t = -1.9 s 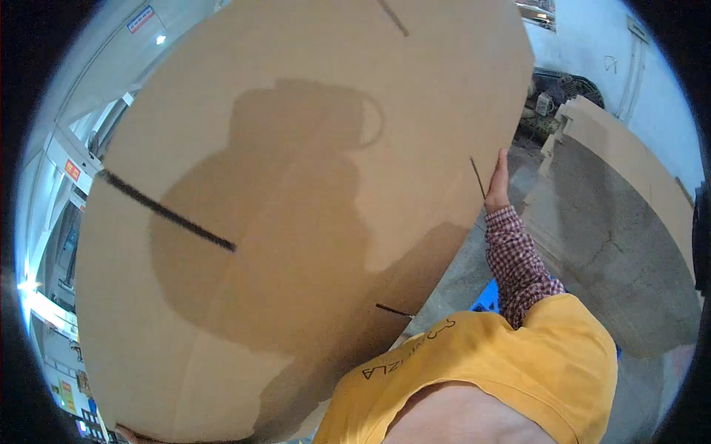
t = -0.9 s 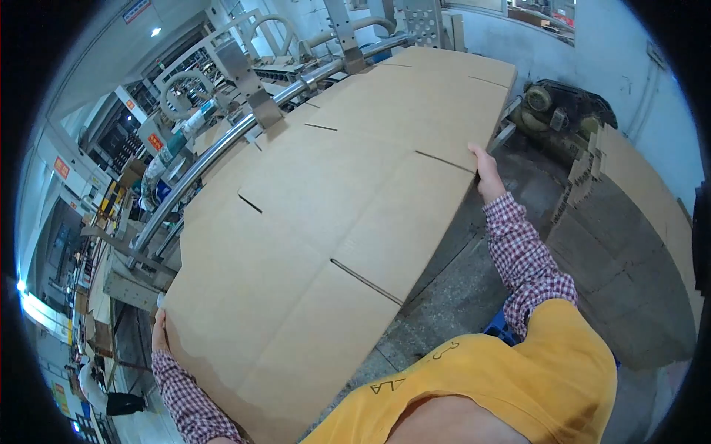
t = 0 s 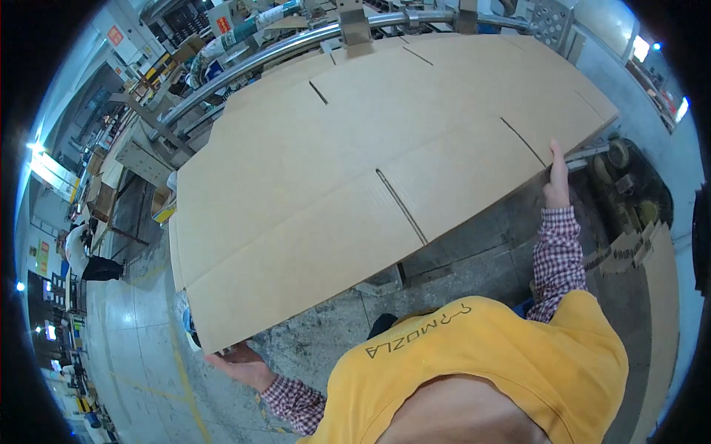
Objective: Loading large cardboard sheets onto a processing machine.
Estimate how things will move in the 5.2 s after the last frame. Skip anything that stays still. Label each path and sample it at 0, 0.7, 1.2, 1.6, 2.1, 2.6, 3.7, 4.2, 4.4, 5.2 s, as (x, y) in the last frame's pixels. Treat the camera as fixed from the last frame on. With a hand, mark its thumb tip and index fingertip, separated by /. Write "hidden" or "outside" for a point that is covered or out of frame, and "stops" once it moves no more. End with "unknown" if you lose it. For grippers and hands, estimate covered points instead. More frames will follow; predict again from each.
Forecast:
bundle of slotted brown cardboard sheets: (361, 144) (400, 88) (402, 87) (393, 80) (375, 78) (378, 76) (396, 98) stops
pale rectangular tapping block: hidden hidden hidden hidden hidden hidden (201, 171) (218, 174) (211, 162) (208, 152)
left hand: (205, 355)/(208, 330) (187, 195)/(194, 195) (185, 194)/(190, 194) (183, 188)/(184, 190) (172, 197)/(167, 199) (181, 189)/(184, 184) (207, 170)/(210, 164) (220, 185)/(217, 180) (217, 181)/(218, 176) (210, 172)/(205, 153)
right hand: (553, 141)/(543, 141) (503, 97)/(499, 113) (551, 92)/(556, 110) (533, 82)/(546, 100) (539, 79)/(548, 89) (539, 76)/(539, 80) (356, 110)/(357, 97) (360, 111)/(365, 100) (359, 108)/(363, 96) (374, 109)/(383, 95)

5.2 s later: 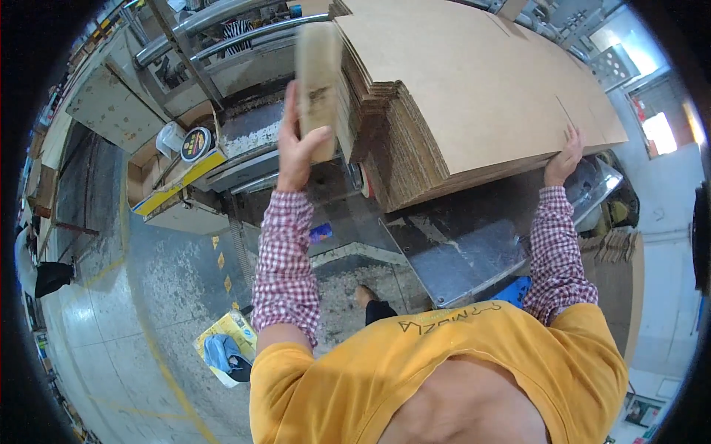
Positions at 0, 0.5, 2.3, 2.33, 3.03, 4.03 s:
pale rectangular tapping block: (318, 91) (327, 102) (584, 149) (592, 160) (593, 149) (587, 149)
left hand: (324, 129)/(292, 91) (339, 137)/(302, 100) (547, 192)/(552, 118) (558, 193)/(572, 127) (513, 148)/(531, 123) (504, 149)/(513, 121)
right hand: (574, 143)/(568, 126) (572, 142)/(567, 123) (592, 188)/(598, 130) (596, 181)/(599, 131) (598, 141)/(596, 157) (594, 144)/(591, 156)

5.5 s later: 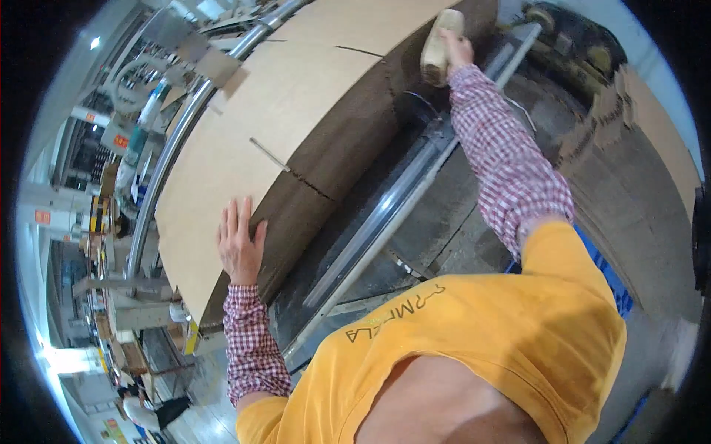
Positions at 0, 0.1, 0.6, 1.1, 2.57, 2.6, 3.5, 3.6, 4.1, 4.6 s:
pale rectangular tapping block: (441, 47) (458, 43) (202, 299) (183, 339) (203, 274) (200, 284) (202, 269) (202, 269) (202, 269) hidden
left hand: (262, 224)/(247, 199) (266, 219)/(253, 194) (207, 294)/(175, 251) (178, 343)/(178, 328) (215, 269)/(201, 268) (215, 272)/(202, 273) (193, 334)/(188, 323) (190, 380)/(181, 357) (455, 341)/(463, 334) (548, 234)/(549, 228)
right hand: (436, 29)/(451, 35) (464, 30)/(459, 28) (213, 303)/(187, 236) (275, 229)/(286, 219) (270, 221)/(280, 217) (272, 221)/(282, 215) (390, 187)/(386, 155) (483, 240)/(475, 205) (528, 411)/(522, 399) (561, 372)/(552, 359)

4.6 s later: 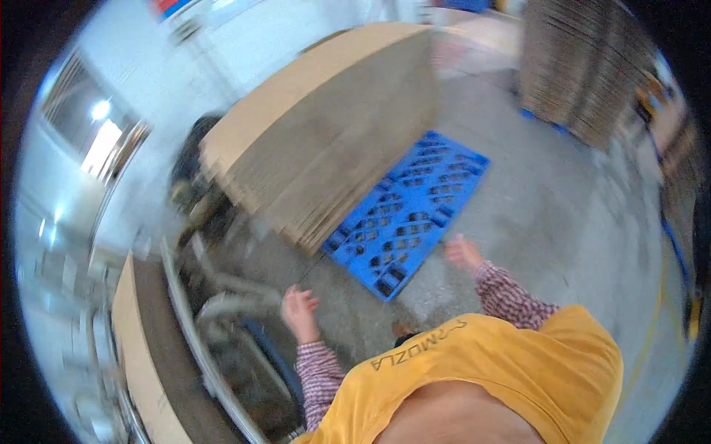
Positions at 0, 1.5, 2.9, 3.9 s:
bundle of slotted brown cardboard sheets: (294, 89) (271, 116) (269, 117) (295, 110)
left hand: (296, 293)/(296, 287) (234, 180)/(228, 189) (225, 181)/(226, 183) (266, 209)/(251, 190)
right hand: (458, 234)/(448, 246) (382, 195)/(382, 202) (359, 165)/(356, 170) (309, 142)/(325, 152)

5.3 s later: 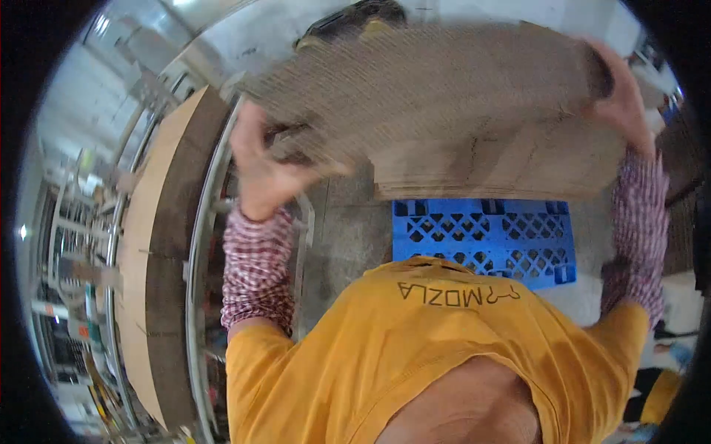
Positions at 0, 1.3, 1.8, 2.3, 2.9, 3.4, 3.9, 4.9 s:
bundle of slotted brown cardboard sheets: (433, 89) (439, 14) (449, 11) (437, 27) (360, 100) (351, 272) (188, 355) (157, 333)
left hand: (343, 150)/(308, 95) outside outside outside (127, 275)/(124, 257) outside unknown
right hand: (594, 97)/(583, 42) outside (510, 2)/outside (554, 117)/(537, 114) (572, 139)/(559, 131) (544, 139)/(525, 131) (343, 130)/(317, 143) (207, 146)/(208, 149)

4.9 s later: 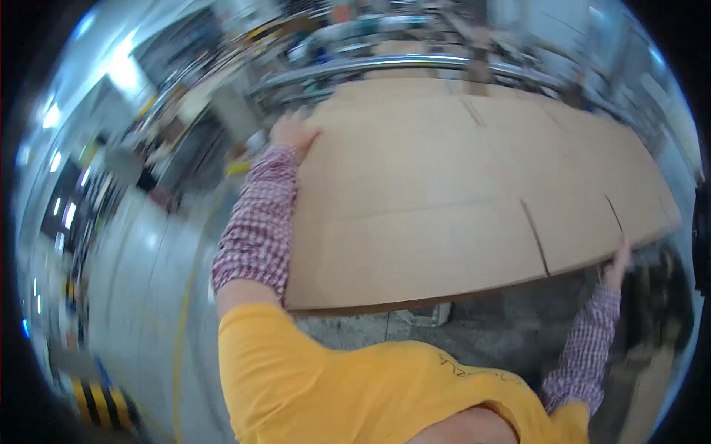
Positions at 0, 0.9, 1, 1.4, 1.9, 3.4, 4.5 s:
bundle of slotted brown cardboard sheets: (467, 178) (514, 157) (524, 150) (517, 130) (511, 123) (472, 117) (406, 116)
left hand: (306, 125)/(300, 110) (255, 246)/(260, 237) (257, 221)/(264, 216) (266, 173)/(265, 179) (265, 151)/(263, 161) (275, 143)/(281, 139) (295, 168)/(283, 155)
right hand: (624, 233)/(616, 225) (627, 206)/(630, 220) (624, 202)/(629, 219) (604, 173)/(613, 195) (616, 173)/(621, 188) (529, 146)/(536, 131) (452, 154)/(476, 146)

